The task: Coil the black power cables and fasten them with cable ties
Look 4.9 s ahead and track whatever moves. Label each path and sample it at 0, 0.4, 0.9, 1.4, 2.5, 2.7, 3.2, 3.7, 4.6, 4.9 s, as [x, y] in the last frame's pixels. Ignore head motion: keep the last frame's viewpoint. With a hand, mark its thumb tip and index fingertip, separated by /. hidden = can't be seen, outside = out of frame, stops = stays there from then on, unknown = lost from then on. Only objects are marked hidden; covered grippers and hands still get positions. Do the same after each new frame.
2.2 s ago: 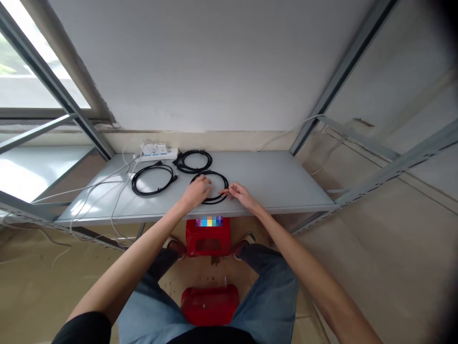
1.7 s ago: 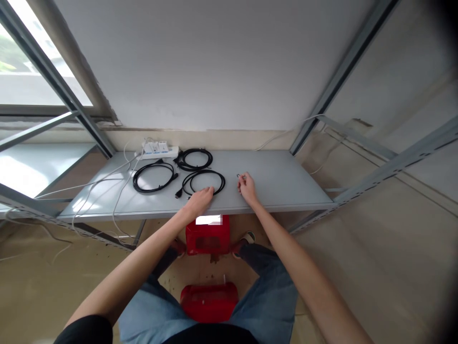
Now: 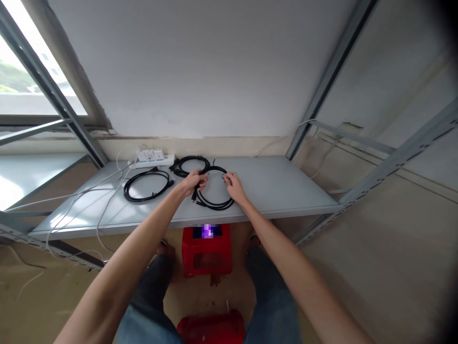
coiled black power cable: [214, 188] [214, 183] [214, 182] [210, 187] [206, 188] [205, 189] [203, 188] stops
small black cable tie: [224, 177] [228, 173] [235, 171] [231, 173] [224, 178] [224, 181] [216, 186] stops
left hand: [210, 176]/[203, 175] [198, 170]/[201, 175] [198, 171]/[199, 174] [223, 199]/[219, 194] [220, 197]/[217, 197] [222, 196]/[217, 199] [219, 197]/[218, 199] [217, 201]/[218, 202] [217, 197]/[217, 196] [219, 197]/[217, 195]
right hand: [225, 178]/[223, 181] [228, 174]/[225, 179] [238, 171]/[234, 176] [232, 174]/[230, 179] [225, 177]/[224, 183] [225, 180]/[223, 186] [219, 186]/[214, 190] [223, 187]/[214, 188] [216, 187]/[217, 192] [216, 187]/[216, 191]

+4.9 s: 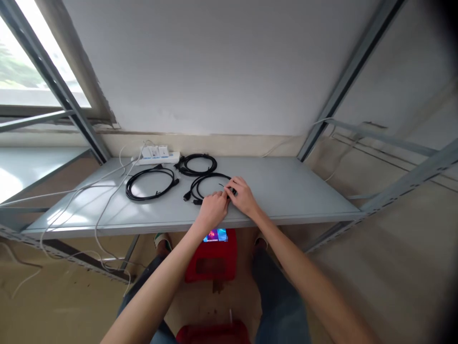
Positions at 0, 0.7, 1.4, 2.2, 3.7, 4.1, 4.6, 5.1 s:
left hand: [227, 200]/[225, 198] [228, 201]/[225, 199] [227, 201]/[225, 197] [228, 202]/[226, 202] [218, 204]/[221, 199] [223, 199]/[222, 201] [218, 203]/[222, 200] [217, 202]/[221, 199]
right hand: [225, 189]/[224, 194] [229, 186]/[224, 189] [229, 189]/[227, 194] [231, 183]/[229, 186] [226, 194]/[221, 197] [228, 195]/[222, 197] [232, 199]/[223, 198] [228, 202]/[221, 198]

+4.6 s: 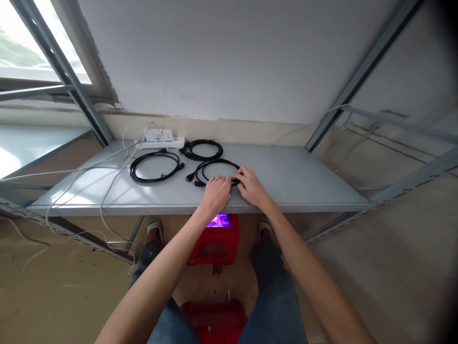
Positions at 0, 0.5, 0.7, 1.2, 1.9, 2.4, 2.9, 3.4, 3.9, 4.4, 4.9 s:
right hand: [240, 183]/[229, 182] [235, 185]/[228, 181] [238, 184]/[228, 181] [238, 180]/[230, 179] [240, 178]/[232, 181] [241, 174]/[236, 178] [242, 174]/[237, 177] [239, 176]/[239, 175] [240, 183]/[231, 176] [243, 180]/[232, 177] [244, 180]/[233, 182]

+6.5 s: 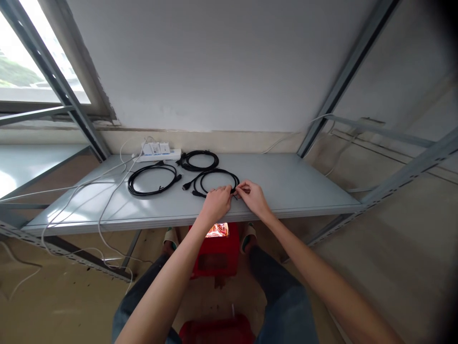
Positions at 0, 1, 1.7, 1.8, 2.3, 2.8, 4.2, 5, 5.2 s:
right hand: [234, 187]/[237, 191] [237, 196]/[228, 185] [235, 191]/[229, 188] [235, 190]/[229, 190] [239, 191]/[230, 192] [237, 191]/[229, 193] [238, 191]/[233, 196] [238, 189]/[235, 193] [236, 187]/[235, 192]

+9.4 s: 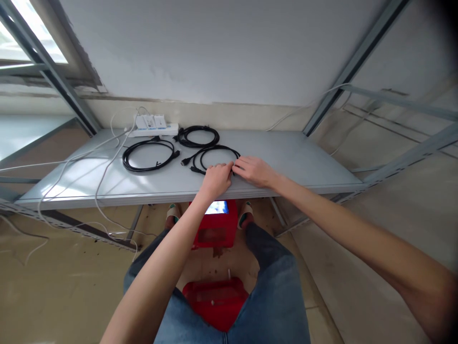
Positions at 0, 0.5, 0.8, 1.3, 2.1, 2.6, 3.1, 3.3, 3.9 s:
left hand: [229, 171]/[231, 170] [231, 171]/[231, 170] [230, 171]/[231, 170] [230, 171]/[230, 170] [232, 171]/[231, 168] [234, 171]/[231, 168] [232, 173]/[237, 155] stops

